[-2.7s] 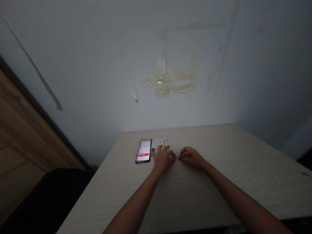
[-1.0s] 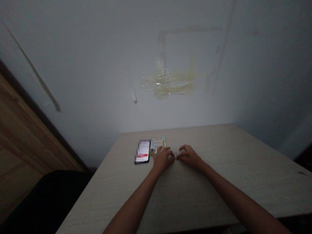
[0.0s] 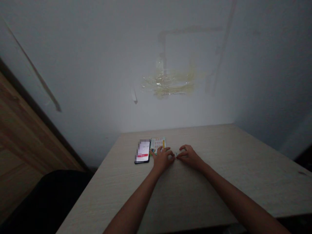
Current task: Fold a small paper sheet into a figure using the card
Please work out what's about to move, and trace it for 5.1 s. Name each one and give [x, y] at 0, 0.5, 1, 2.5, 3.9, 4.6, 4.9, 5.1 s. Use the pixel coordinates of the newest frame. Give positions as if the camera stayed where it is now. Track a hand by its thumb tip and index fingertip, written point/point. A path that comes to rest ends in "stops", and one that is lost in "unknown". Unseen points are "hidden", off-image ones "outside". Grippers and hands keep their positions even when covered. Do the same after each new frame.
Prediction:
right hand: [179, 158]/[177, 157] [179, 157]/[177, 152] [179, 159]/[178, 153] [180, 153]/[180, 153] [183, 152]/[182, 153] [181, 155]/[180, 154] stops

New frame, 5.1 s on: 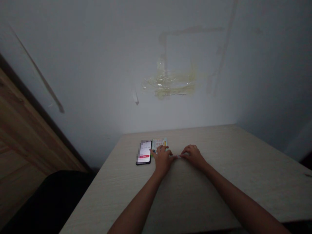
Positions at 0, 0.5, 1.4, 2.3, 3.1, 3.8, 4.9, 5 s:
left hand: [175, 154]/[173, 156] [176, 157]/[172, 155] [176, 157]/[177, 154] [180, 162]/[179, 159] stops

